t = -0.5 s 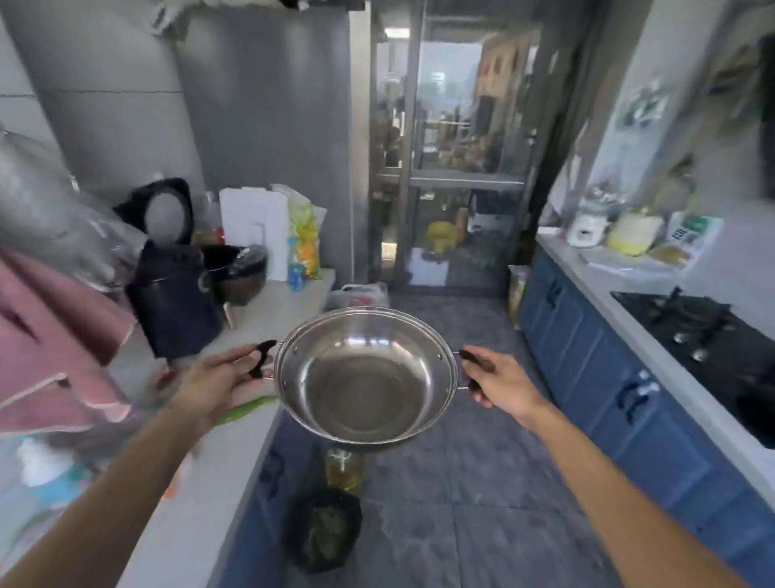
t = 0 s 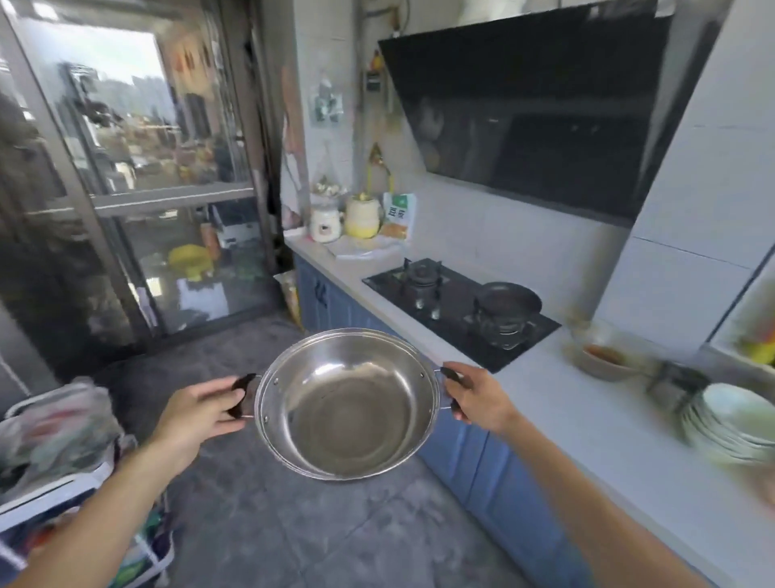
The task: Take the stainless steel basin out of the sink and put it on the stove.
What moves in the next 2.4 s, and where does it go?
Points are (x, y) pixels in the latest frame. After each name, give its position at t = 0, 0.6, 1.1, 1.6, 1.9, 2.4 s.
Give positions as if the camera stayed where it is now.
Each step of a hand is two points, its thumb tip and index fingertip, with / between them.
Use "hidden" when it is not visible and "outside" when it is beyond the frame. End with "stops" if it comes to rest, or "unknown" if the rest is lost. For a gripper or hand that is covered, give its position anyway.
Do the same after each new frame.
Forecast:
stainless steel basin with black handles: (348, 404) (381, 306) (379, 267) (363, 248) (360, 255) (360, 269)
left hand: (240, 399)/(238, 383) (321, 288)/(324, 282) (333, 254)/(336, 251) (327, 238)/(330, 236) (331, 245)/(334, 243) (337, 259)/(342, 257)
right hand: (450, 384)/(441, 381) (448, 302)/(448, 297) (430, 263)/(431, 261) (402, 248)/(404, 245) (391, 258)/(396, 257) (384, 274)/(390, 272)

